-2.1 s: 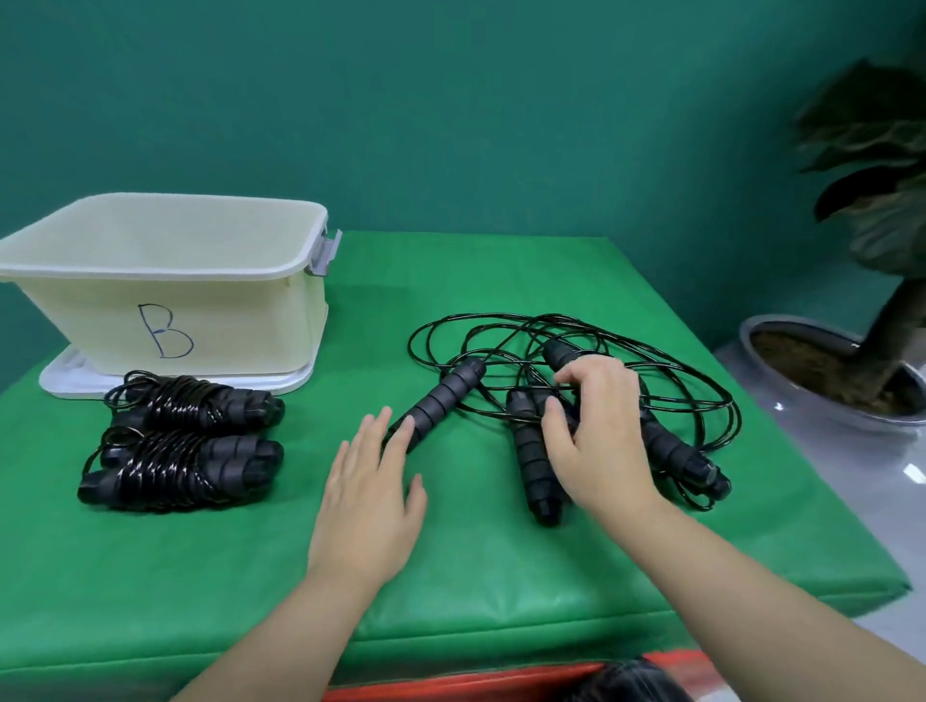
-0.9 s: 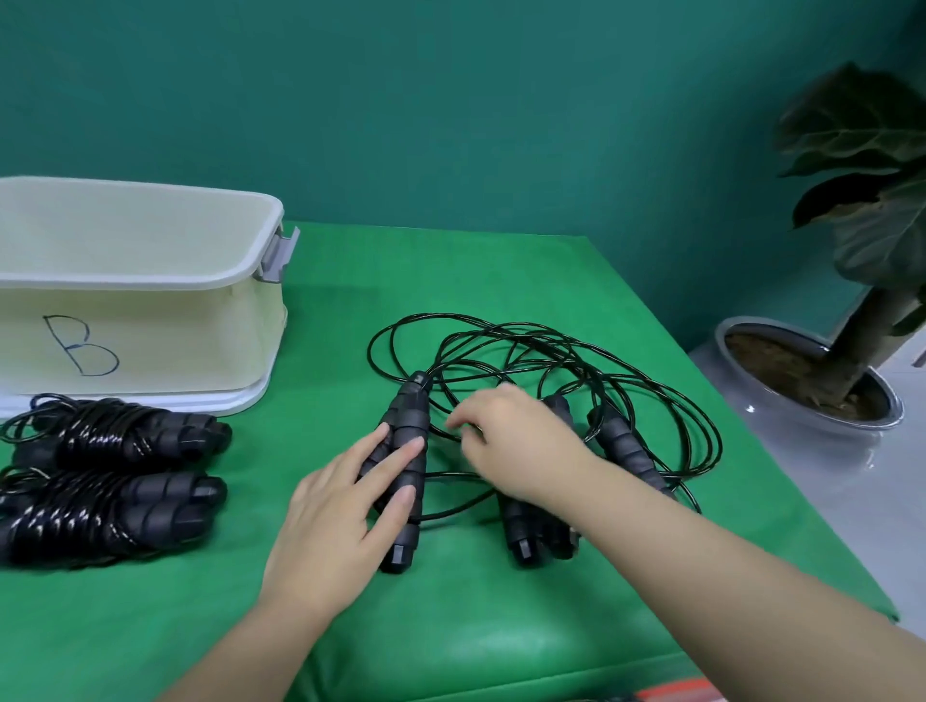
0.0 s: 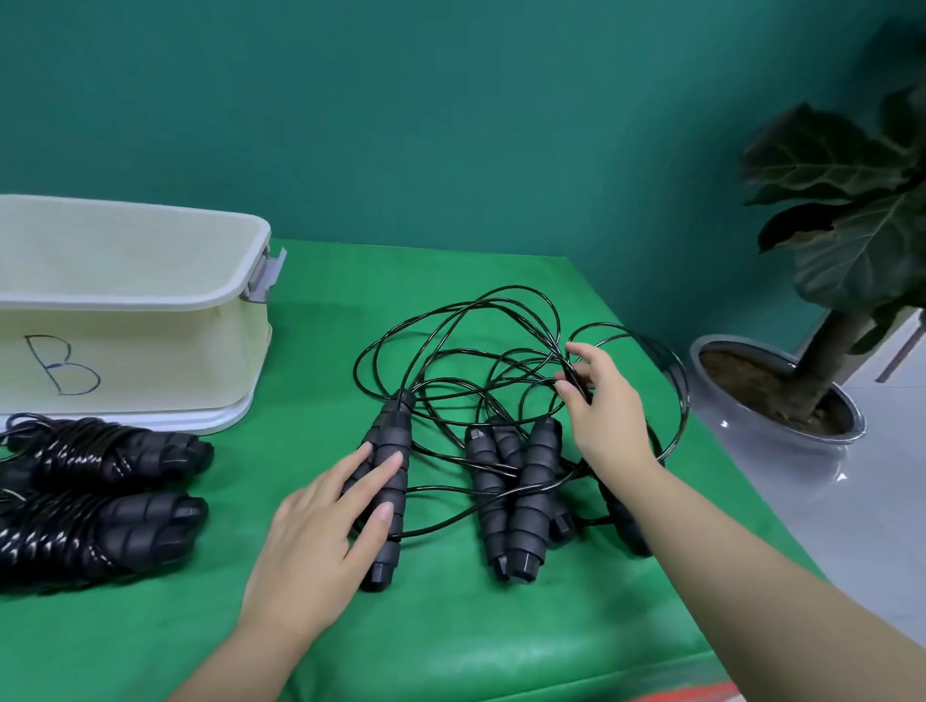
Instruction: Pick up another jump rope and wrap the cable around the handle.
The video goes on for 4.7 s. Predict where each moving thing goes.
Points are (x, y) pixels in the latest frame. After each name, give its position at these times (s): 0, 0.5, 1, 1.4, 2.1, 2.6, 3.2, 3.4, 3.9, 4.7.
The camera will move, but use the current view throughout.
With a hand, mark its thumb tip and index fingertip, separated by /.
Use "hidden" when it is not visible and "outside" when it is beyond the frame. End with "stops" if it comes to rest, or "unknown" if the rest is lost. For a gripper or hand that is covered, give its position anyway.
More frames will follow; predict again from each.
black jump rope with foam handles: (394, 470) (395, 466) (404, 458) (367, 406) (322, 443) (298, 496) (207, 362) (198, 361) (258, 364) (417, 477)
left hand: (385, 506)/(402, 455) (384, 506)/(403, 457) (436, 514)/(358, 422) (408, 450)/(330, 401) (339, 447)/(276, 451) (332, 554)/(249, 458) (281, 424)/(212, 353) (275, 431)/(184, 331) (331, 448)/(189, 301) (373, 479)/(363, 359)
right hand: (562, 381)/(562, 346) (571, 379)/(571, 371) (581, 316)/(578, 302) (632, 255)/(613, 243) (645, 243)/(643, 257) (761, 4)/(759, 15) (624, 29)/(616, 11) (582, 103)/(567, 96) (513, 291)/(510, 269) (443, 439)/(436, 306)

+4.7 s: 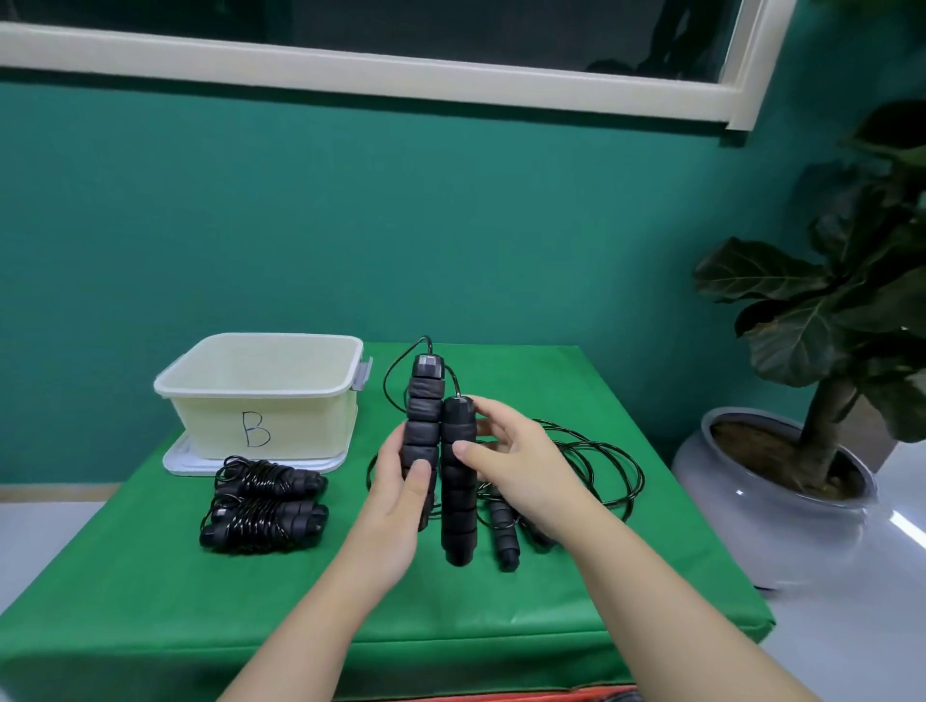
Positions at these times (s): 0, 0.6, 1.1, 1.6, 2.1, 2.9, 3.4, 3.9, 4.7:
black jump rope with foam handles: (441, 456) (509, 573) (491, 627) (479, 615) (534, 639) (538, 657) (544, 635) (544, 641) (551, 648)
left hand: (427, 454)/(424, 416) (491, 585)/(482, 505) (493, 592)/(473, 538) (475, 607)/(469, 581) (512, 677)/(513, 572) outside/(458, 676) outside/(474, 620) (513, 670)/(479, 664) outside/(472, 689)
right hand: (451, 445)/(447, 398) (513, 528)/(506, 479) (514, 626)/(494, 554) (511, 683)/(511, 575) (586, 701)/(558, 605) (590, 683)/(564, 606) (593, 666)/(575, 593) (595, 666)/(571, 594) (593, 665)/(568, 594)

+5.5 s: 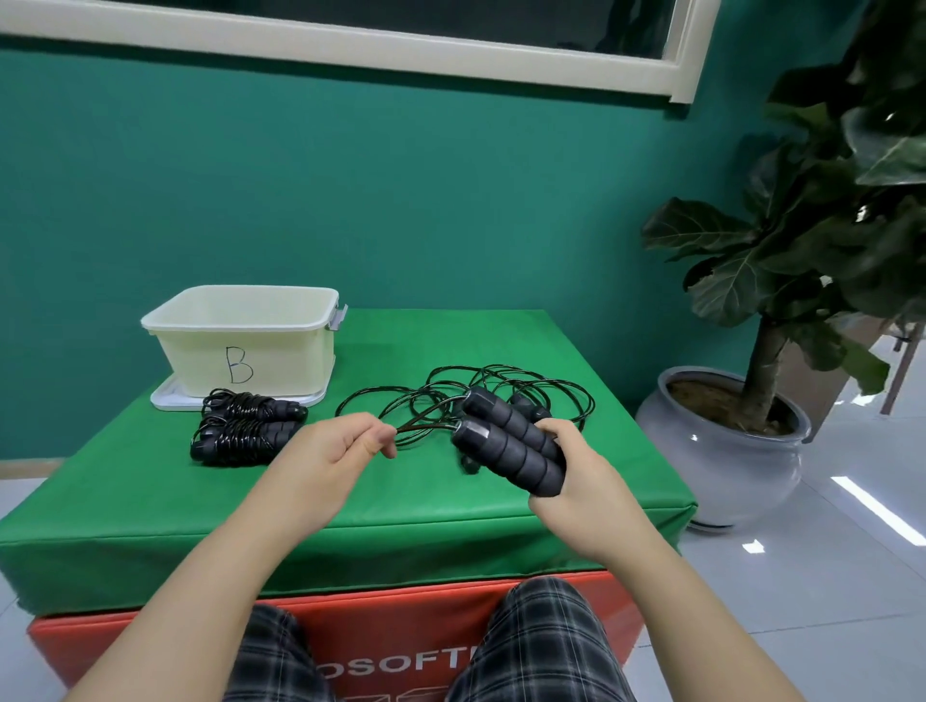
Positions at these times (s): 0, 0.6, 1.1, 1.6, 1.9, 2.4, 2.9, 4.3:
black jump rope with foam handles: (509, 441) (526, 426) (518, 434) (548, 440) (547, 447) (491, 474) (437, 497) (535, 452)
left hand: (396, 423)/(395, 458) (455, 479)/(480, 419) (472, 497)/(504, 457) (401, 494)/(427, 484) (393, 454)/(358, 493) (384, 409)/(403, 433) (429, 420)/(422, 475) (547, 505)/(558, 482)
right hand: (535, 492)/(523, 441) (493, 429)/(488, 435) (467, 445)/(468, 448) (511, 456)/(508, 452) (504, 482)/(504, 465) (499, 505)/(480, 462) (476, 543)/(471, 500) (534, 518)/(539, 491)

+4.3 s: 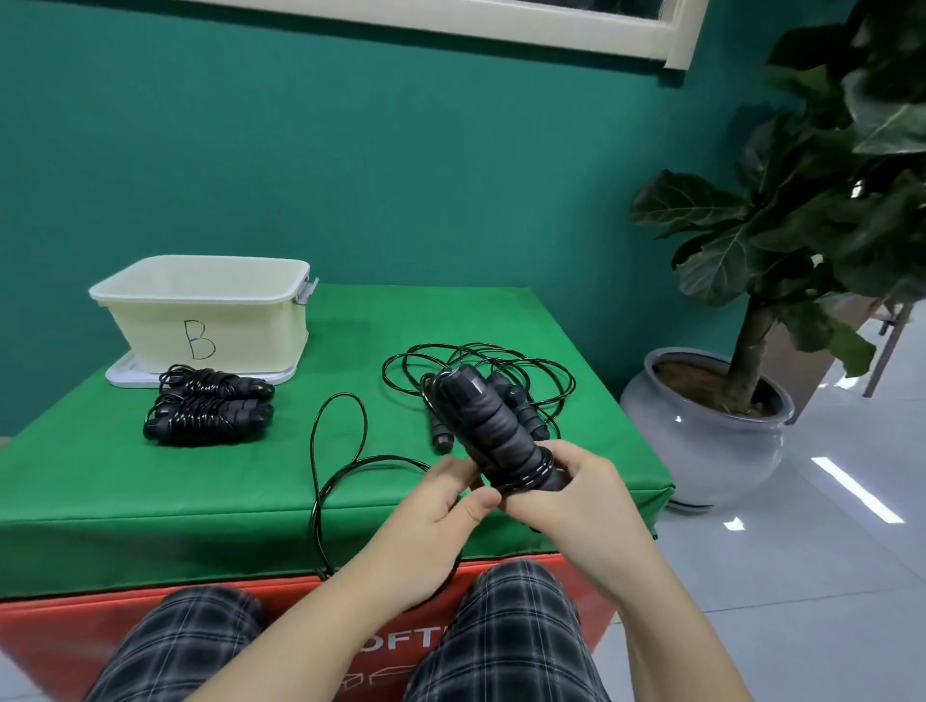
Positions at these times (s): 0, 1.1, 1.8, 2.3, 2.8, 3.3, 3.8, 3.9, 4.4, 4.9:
black jump rope with foam handles: (496, 433) (458, 428) (477, 416) (450, 419) (437, 427) (456, 408) (472, 393) (468, 395) (461, 421) (458, 412)
left hand: (504, 489)/(520, 465) (461, 447)/(463, 465) (448, 473)/(482, 439) (430, 439)/(434, 475) (426, 436)/(414, 489) (454, 444)/(471, 465) (443, 436)/(441, 462) (447, 432)/(449, 463) (438, 438)/(444, 480) (449, 433)/(456, 460)
right hand: (493, 503)/(500, 474) (487, 447)/(488, 405) (469, 466)/(489, 410) (469, 454)/(451, 451) (473, 424)/(468, 411) (439, 465)/(486, 380) (457, 434)/(479, 401) (458, 435)/(467, 415) (496, 414)/(504, 389) (436, 478)/(487, 383)

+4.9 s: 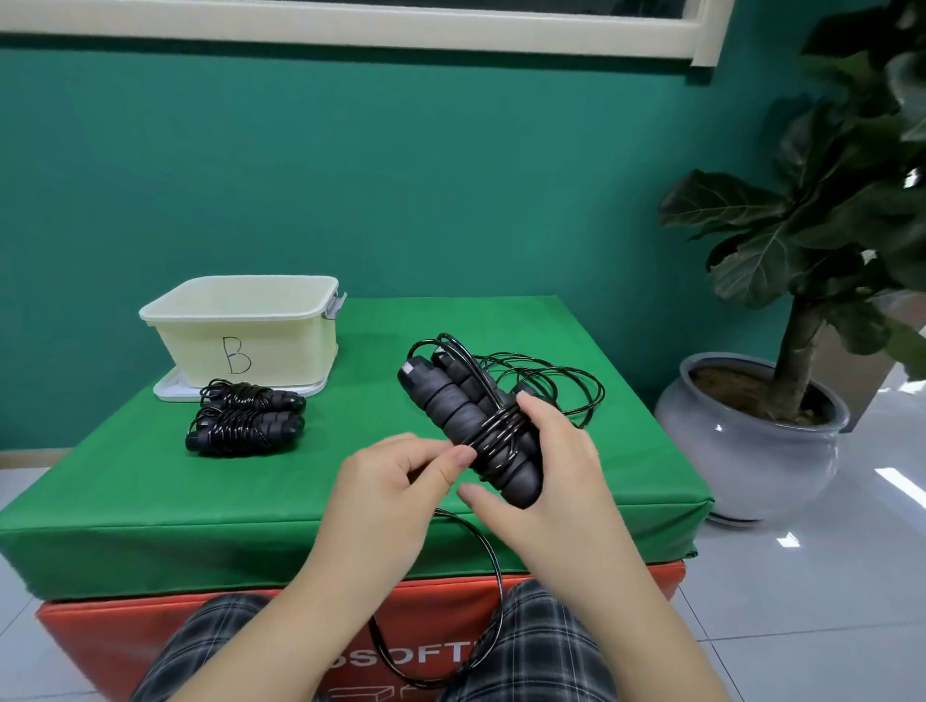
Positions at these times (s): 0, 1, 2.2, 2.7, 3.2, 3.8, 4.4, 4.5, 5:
black jump rope with foam handles: (477, 424) (484, 413) (481, 426) (502, 416) (484, 422) (479, 427) (469, 421) (470, 419) (493, 413)
left hand: (468, 445)/(475, 473) (453, 459)/(475, 481) (466, 469)/(460, 506) (478, 478)/(504, 496) (468, 457)/(472, 497) (478, 438)/(485, 431) (459, 442)/(457, 470) (463, 442)/(456, 474) (472, 442)/(500, 454)
right hand: (457, 490)/(507, 394) (491, 450)/(500, 398) (470, 492)/(501, 400) (501, 465)/(519, 392) (484, 469)/(495, 395) (492, 449)/(486, 403) (488, 449)/(488, 398) (470, 467)/(488, 389) (481, 474)/(506, 382)

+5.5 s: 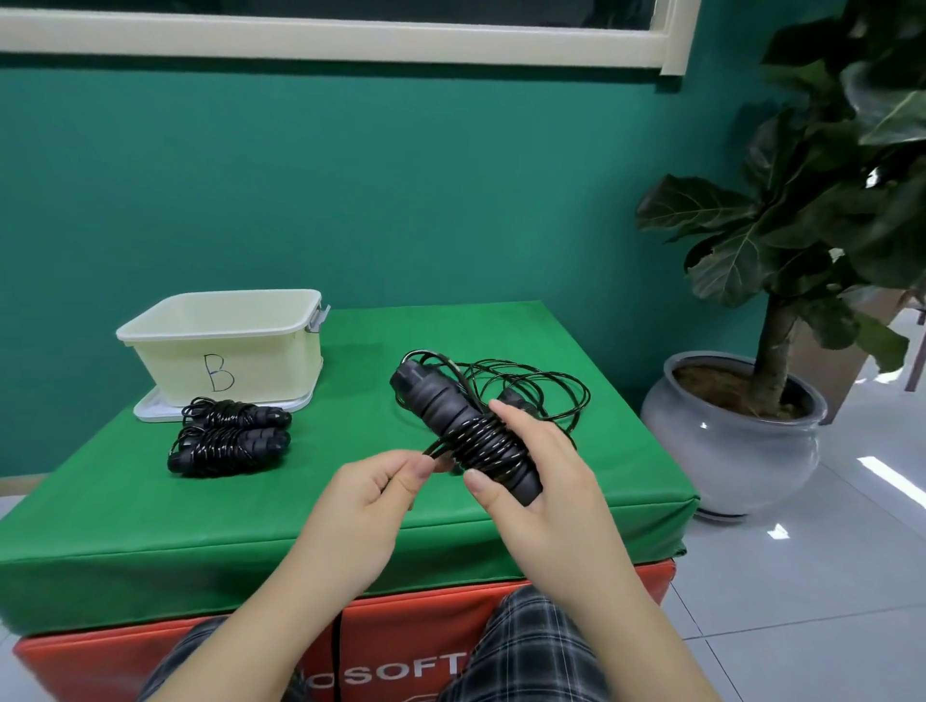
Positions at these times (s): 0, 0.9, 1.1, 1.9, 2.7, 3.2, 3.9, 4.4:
black jump rope with foam handles: (470, 430) (460, 449) (452, 450) (474, 439) (484, 425) (461, 445) (461, 443) (478, 435)
left hand: (433, 450)/(459, 467) (441, 452)/(438, 505) (433, 456)/(424, 509) (445, 481)/(447, 515) (431, 455)/(463, 479) (438, 459)/(444, 510) (458, 465)/(444, 513) (436, 472)/(433, 479)
right hand: (468, 477)/(481, 404) (506, 438)/(474, 400) (491, 446)/(460, 402) (457, 503)/(488, 419) (480, 468)/(492, 413) (504, 442)/(498, 393) (438, 526)/(473, 410) (468, 482)/(485, 395)

